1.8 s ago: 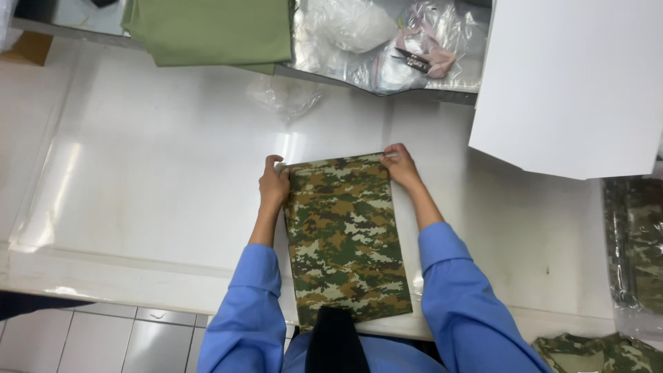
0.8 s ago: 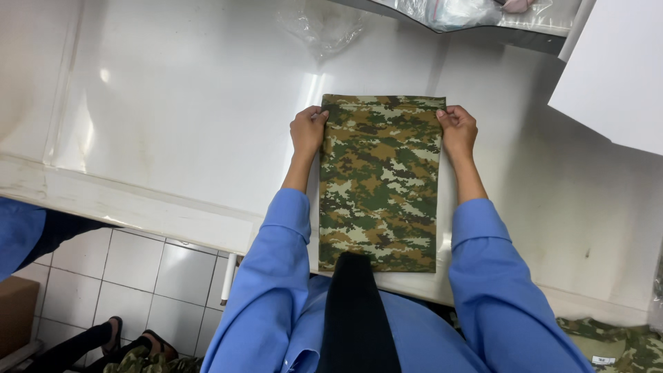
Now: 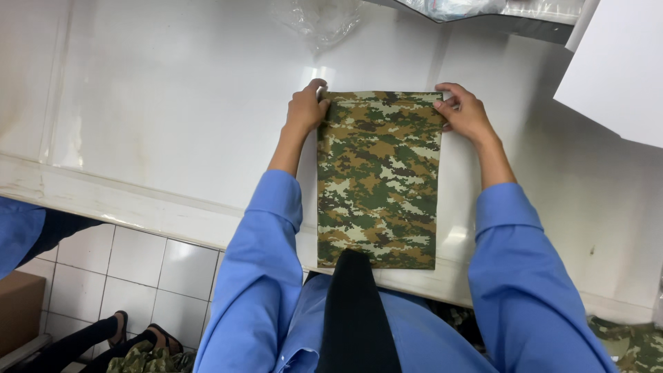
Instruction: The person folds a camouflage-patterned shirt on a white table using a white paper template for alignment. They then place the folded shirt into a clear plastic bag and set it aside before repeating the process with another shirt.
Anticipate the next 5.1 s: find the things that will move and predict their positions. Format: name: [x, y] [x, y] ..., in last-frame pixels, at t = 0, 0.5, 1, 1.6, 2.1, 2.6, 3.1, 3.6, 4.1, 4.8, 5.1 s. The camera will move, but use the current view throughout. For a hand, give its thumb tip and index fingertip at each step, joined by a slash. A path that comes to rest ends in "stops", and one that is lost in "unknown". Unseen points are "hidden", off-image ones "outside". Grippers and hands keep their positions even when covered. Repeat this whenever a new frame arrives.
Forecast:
folded camouflage shirt: [378, 180] [377, 182] [375, 180] [374, 183] [374, 186] [372, 192] [346, 198] [413, 184] [404, 204] [406, 198] [406, 198]
stack of white paper templates: [618, 67] [618, 67] [618, 67] [618, 67] [618, 67] [618, 67] [618, 67] [618, 67] [618, 67] [618, 67] outside
left hand: [330, 108]/[325, 89] [329, 98]/[328, 91] [328, 117]/[316, 96] [328, 123]/[331, 113] [329, 114]/[328, 112] [320, 122]/[320, 111] [261, 171]/[262, 166] [353, 256]/[351, 249] [388, 288]/[411, 254] [517, 210]/[545, 166] outside
right hand: [436, 110]/[438, 95] [432, 104]/[434, 88] [428, 118]/[430, 112] [427, 122]/[427, 109] [426, 114]/[429, 110] [421, 123]/[426, 113] [427, 142]/[429, 136] [478, 218]/[489, 210] [466, 228]/[478, 207] outside outside

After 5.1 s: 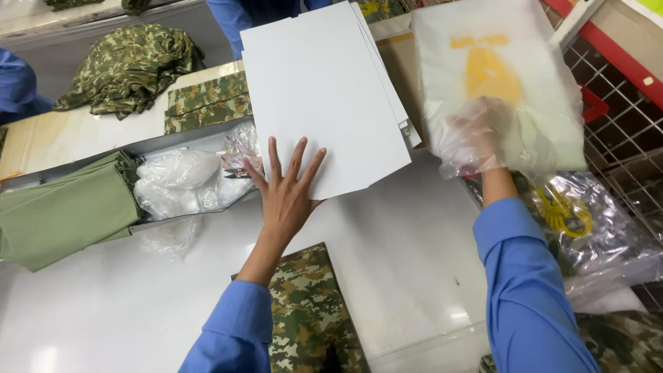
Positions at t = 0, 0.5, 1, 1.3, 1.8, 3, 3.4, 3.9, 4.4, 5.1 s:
clear plastic bag with yellow emblem: [494, 85] [496, 82] [504, 114] [376, 280] [268, 327] [238, 324] [226, 333] [218, 334] [164, 323] [183, 257]
stack of white paper templates: [326, 102] [326, 86] [336, 160] stops
left hand: [332, 202]/[325, 155] [348, 150]/[330, 112] [314, 260]/[309, 238] [323, 263]/[347, 267] [248, 302]/[251, 301] [307, 363]/[307, 361] [271, 341]/[270, 345] outside [195, 366]/[173, 349] [229, 306]/[224, 290]
right hand: [450, 120]/[474, 107] [464, 115]/[472, 97] [493, 143]/[487, 139] [344, 325]/[347, 328] outside [313, 349]/[323, 354] [316, 356]/[323, 350] [284, 368]/[278, 352] [251, 301]/[243, 277] [252, 271]/[244, 246]

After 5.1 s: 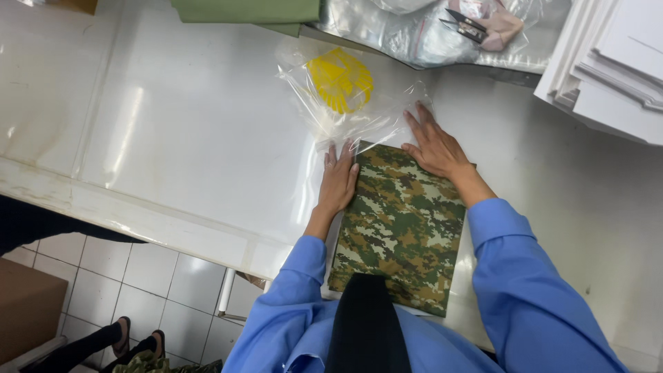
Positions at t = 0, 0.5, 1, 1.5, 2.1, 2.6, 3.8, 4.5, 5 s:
folded camouflage shirt: [402, 228] [402, 228] [402, 228] [402, 228] [402, 228] [406, 200] [375, 188] [368, 187] [381, 192]
clear plastic bag with yellow emblem: [347, 93] [386, 120] [388, 120] [388, 134] [379, 181] [403, 207] [375, 195] [375, 196] [380, 203]
left hand: [360, 171]/[357, 151] [443, 198]/[450, 178] [473, 181]/[473, 179] [420, 211]/[423, 208] [312, 256]/[311, 250] [349, 290]/[345, 289] [415, 322]/[422, 274] [370, 292]/[379, 272] [374, 210]/[382, 198]
right hand: [401, 151]/[405, 117] [476, 219]/[500, 208] [460, 200]/[455, 204] [457, 206]/[469, 205] [434, 274]/[434, 270] [449, 294]/[443, 294] [412, 259]/[420, 241] [464, 256]/[477, 255] [422, 286]/[427, 290]

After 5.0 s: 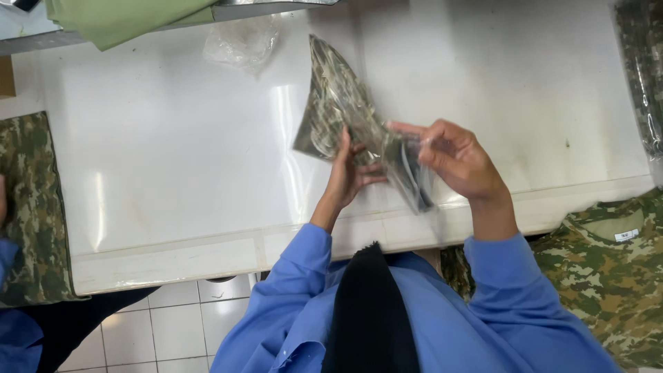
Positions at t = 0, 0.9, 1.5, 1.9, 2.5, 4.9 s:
folded camouflage shirt: [350, 119] [413, 166] outside outside [659, 77] [659, 77]
clear plastic bag with yellow emblem: [352, 122] [412, 170] outside outside [659, 77] [659, 77]
camouflage T-shirt: [611, 290] [611, 290] [611, 290] [611, 290] [611, 290] [416, 163]
left hand: [352, 139]/[355, 134] [443, 241]/[439, 238] [449, 202]/[435, 187] [461, 194]/[443, 181] [461, 194]/[447, 184] [246, 10]/outside
right hand: [416, 161]/[422, 164] [468, 223]/[467, 217] outside [645, 68]/outside outside [389, 328]/[363, 296]

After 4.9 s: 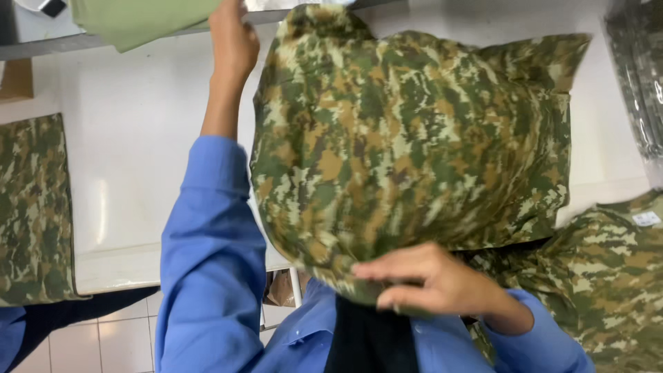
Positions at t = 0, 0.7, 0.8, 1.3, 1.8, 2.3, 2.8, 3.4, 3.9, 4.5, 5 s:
camouflage T-shirt: [404, 155] [382, 171] [388, 171] [397, 134] [389, 146] [385, 146] [386, 142] [373, 139] stops
white paper template sheet: hidden hidden hidden hidden hidden hidden hidden outside outside outside [395, 151]
left hand: [249, 19]/outside [316, 139]/[304, 121] [325, 120]/[311, 104] [313, 160]/[294, 139] [286, 246]/[280, 247] [315, 278]/[320, 276] [281, 152]/[254, 137] [296, 139]/[277, 124] [282, 182]/[263, 173] [422, 161]/[388, 79] [282, 194]/[280, 169]
right hand: [377, 307]/[353, 278] [490, 106]/[490, 99] [476, 92]/[487, 77] [503, 121]/[519, 118] [515, 177]/[530, 165] [514, 180]/[526, 166] [505, 174]/[526, 160] outside outside [395, 40]/[423, 45] [458, 109]/[454, 90]

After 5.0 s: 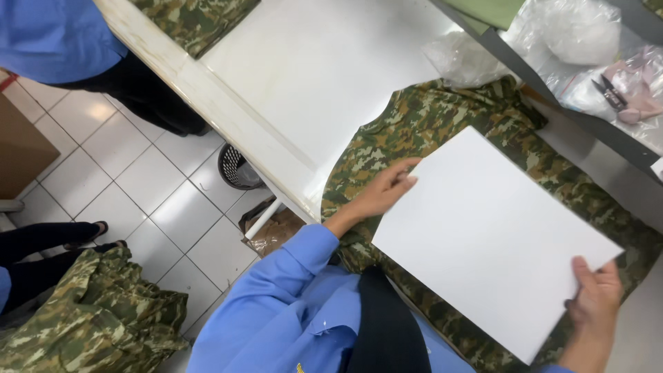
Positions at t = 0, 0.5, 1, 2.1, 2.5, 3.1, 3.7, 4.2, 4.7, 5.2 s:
camouflage T-shirt: [487, 228] [487, 228] [487, 228] [487, 228] [487, 228] [494, 244] [509, 256] [512, 250] [505, 271] [488, 255]
white paper template sheet: [495, 240] [446, 198] [428, 165] [422, 163] [420, 164] [443, 196] stops
left hand: [414, 185]/[424, 167] [346, 199]/[346, 185] [345, 162]/[340, 160] [339, 158]/[329, 154] [337, 157]/[327, 155] [405, 175]/[386, 182] [404, 184]/[394, 190] [402, 192]/[390, 189] [401, 209]/[385, 200] [520, 130]/[506, 123]
right hand: [578, 264]/[589, 249] [514, 220]/[529, 213] [490, 187]/[503, 179] [489, 187]/[507, 186] [486, 188]/[503, 188] [403, 258]/[404, 255] outside [584, 369]/outside [587, 352]/[577, 350] [637, 292]/[641, 283]

